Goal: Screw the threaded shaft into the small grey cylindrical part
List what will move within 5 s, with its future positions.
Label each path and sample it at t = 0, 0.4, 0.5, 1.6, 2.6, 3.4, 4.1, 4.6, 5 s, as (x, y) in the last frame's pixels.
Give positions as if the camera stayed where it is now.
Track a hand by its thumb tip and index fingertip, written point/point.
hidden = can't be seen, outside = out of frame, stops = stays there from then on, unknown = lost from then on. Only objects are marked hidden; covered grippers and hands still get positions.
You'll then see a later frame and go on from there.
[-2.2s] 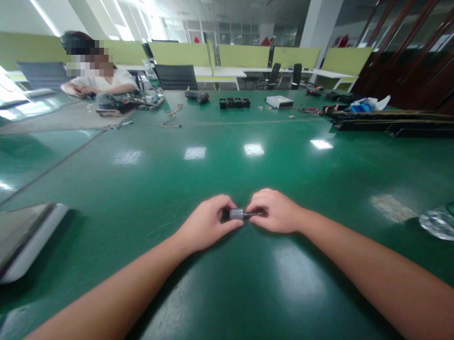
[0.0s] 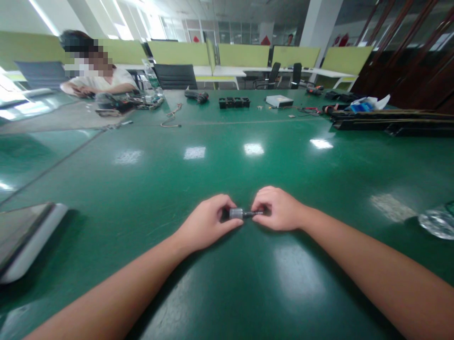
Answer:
right hand: (255, 219)/(256, 217) (259, 218)/(260, 216) (259, 218)/(261, 216) (268, 214)/(267, 213) (257, 216)/(246, 202) (249, 217)/(246, 214) (252, 219)/(248, 214) stops

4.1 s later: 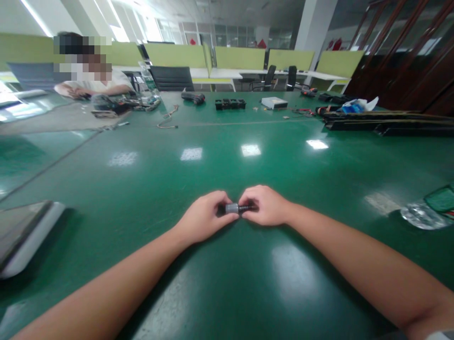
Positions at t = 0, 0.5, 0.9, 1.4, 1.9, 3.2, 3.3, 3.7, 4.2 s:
right hand: (245, 215)/(241, 211) (246, 214)/(244, 211) (246, 213)/(245, 210) (247, 213)/(246, 211) (251, 213)/(250, 211) (262, 208)/(261, 207) (256, 210)/(256, 207) (250, 212)/(239, 197) (248, 215)/(240, 205)

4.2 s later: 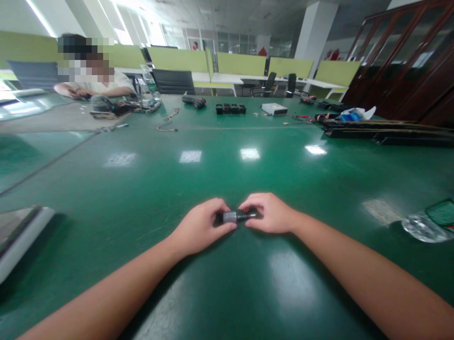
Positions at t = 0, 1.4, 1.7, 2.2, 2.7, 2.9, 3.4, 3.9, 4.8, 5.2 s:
right hand: (248, 225)/(240, 213) (244, 222)/(241, 220) (244, 222)/(242, 221) (245, 223)/(243, 221) (246, 222)/(245, 221) (247, 222)/(246, 220) (250, 221)/(249, 220) (252, 221)/(253, 220) (259, 218)/(258, 216) (260, 217)/(260, 217)

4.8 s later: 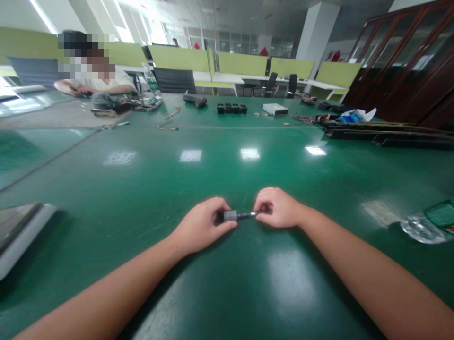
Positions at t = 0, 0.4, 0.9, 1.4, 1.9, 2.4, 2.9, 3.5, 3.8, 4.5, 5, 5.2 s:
right hand: (259, 217)/(259, 216) (260, 216)/(260, 216) (251, 221)/(239, 205) (251, 221)/(243, 211) (243, 223)/(237, 216) (241, 223)/(240, 218) (242, 222)/(240, 220) (244, 222)/(242, 220) (245, 222)/(243, 220) (248, 221)/(246, 220) (250, 220)/(249, 220) (251, 220)/(250, 220)

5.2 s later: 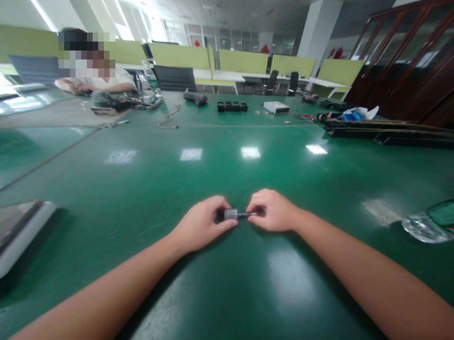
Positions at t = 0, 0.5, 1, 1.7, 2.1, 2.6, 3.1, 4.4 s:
right hand: (251, 219)/(250, 218) (255, 217)/(254, 217) (263, 211)/(261, 210) (251, 219)/(238, 206) (252, 218)/(241, 206) (244, 220)/(239, 214) (242, 220)/(239, 216) (245, 220)/(244, 217)

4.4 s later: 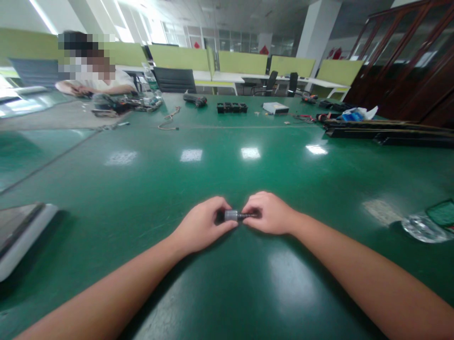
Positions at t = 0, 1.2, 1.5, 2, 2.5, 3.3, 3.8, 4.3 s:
right hand: (245, 221)/(244, 218) (250, 219)/(251, 217) (252, 217)/(253, 215) (253, 216)/(254, 214) (260, 212)/(261, 211) (249, 218)/(236, 201) (246, 215)/(242, 212) (242, 219)/(237, 215)

